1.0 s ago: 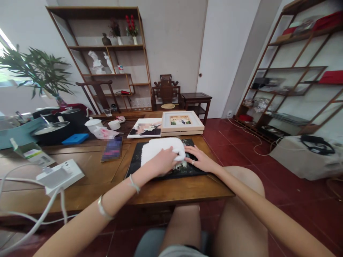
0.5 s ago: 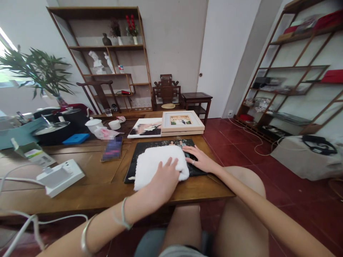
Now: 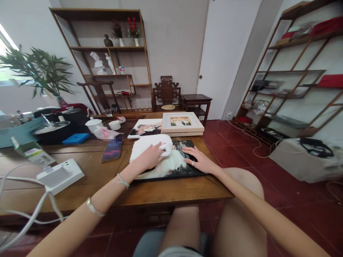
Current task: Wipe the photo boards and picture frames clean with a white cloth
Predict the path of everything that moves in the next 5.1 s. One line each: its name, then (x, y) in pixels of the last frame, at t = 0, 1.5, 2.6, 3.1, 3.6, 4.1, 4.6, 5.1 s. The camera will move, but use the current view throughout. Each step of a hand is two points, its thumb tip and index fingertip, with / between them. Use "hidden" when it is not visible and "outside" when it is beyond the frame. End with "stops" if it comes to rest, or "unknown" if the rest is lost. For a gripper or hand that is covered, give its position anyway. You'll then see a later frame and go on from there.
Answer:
folded white cloth: (151, 148) (154, 168) (164, 148) (172, 176) (170, 144) (158, 146) (140, 154) (156, 171)
left hand: (164, 156)/(164, 155) (171, 184)/(170, 180) (185, 156)/(181, 153) (191, 190)/(193, 184) (190, 144)/(182, 147) (174, 143)/(165, 151) (157, 163)/(154, 164) (177, 191)/(170, 190)
right hand: (184, 160)/(180, 151) (184, 160)/(180, 151) (189, 154)/(184, 142) (187, 156)/(180, 149) (187, 158)/(180, 150) stops

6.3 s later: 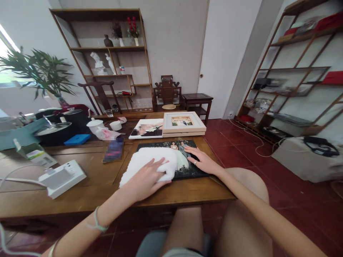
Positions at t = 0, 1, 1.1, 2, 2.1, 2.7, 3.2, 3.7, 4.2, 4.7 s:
folded white cloth: (150, 166) (158, 154) (160, 148) (163, 155) (162, 153) (165, 166) (163, 164) (158, 153) (156, 179) (153, 146)
left hand: (169, 183)/(165, 182) (178, 168)/(174, 166) (178, 157)/(174, 155) (182, 164)/(178, 162) (181, 159)/(177, 157) (185, 180)/(183, 175) (184, 176)/(182, 174) (173, 164)/(172, 163) (173, 199)/(172, 199) (168, 155)/(168, 154)

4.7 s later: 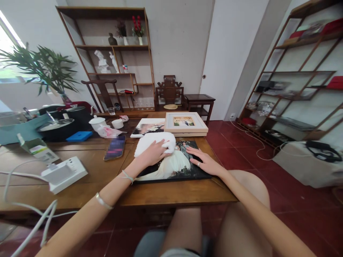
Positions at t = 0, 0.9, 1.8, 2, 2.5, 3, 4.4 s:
folded white cloth: (155, 145) (150, 149) (148, 151) (152, 171) (162, 148) (173, 177) (167, 151)
left hand: (169, 154)/(169, 154) (163, 159)/(163, 161) (160, 161)/(159, 159) (166, 186)/(167, 182) (181, 155)/(179, 153) (191, 195)/(192, 189) (180, 163)/(182, 160)

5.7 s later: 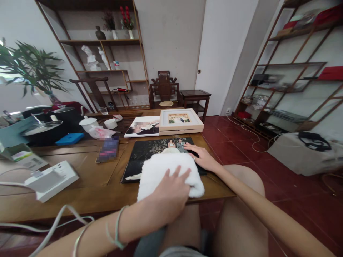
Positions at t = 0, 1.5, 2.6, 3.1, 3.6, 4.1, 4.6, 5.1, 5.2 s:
folded white cloth: (169, 177) (163, 146) (164, 143) (167, 174) (163, 144) (166, 168) (161, 151) (160, 152) (158, 144)
left hand: (185, 193)/(187, 190) (180, 154)/(180, 153) (180, 151)/(180, 148) (182, 191)/(184, 187) (181, 149)/(177, 147) (184, 185)/(183, 179) (179, 160)/(177, 156) (177, 161)/(177, 159) (175, 152)/(173, 149)

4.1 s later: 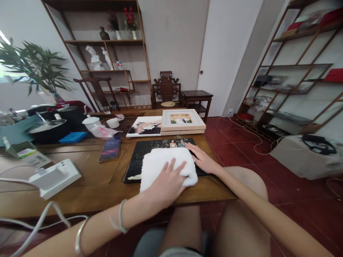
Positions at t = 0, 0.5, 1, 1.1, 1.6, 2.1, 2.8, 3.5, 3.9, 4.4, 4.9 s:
folded white cloth: (168, 168) (162, 151) (162, 152) (160, 144) (168, 178) (156, 146) (147, 145) (157, 153) (151, 158) (144, 147) (145, 179)
left hand: (186, 185)/(185, 180) (180, 160)/(178, 157) (179, 161)/(179, 159) (177, 152)/(175, 149) (185, 197)/(184, 194) (173, 154)/(172, 153) (163, 153)/(163, 152) (174, 165)/(175, 164) (169, 171)/(169, 169) (161, 154)/(161, 153) (162, 197)/(162, 195)

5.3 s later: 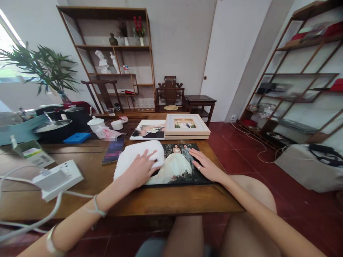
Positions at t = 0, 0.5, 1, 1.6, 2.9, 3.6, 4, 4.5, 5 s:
folded white cloth: (140, 159) (140, 177) (136, 160) (158, 181) (143, 152) (152, 159) (165, 176) (164, 151) (173, 177)
left hand: (157, 166)/(160, 166) (158, 194)/(158, 193) (155, 167)/(155, 165) (175, 205)/(174, 201) (162, 159)/(160, 156) (168, 167)/(168, 166) (182, 196)/(182, 193) (182, 159)/(179, 156) (190, 197)/(189, 192)

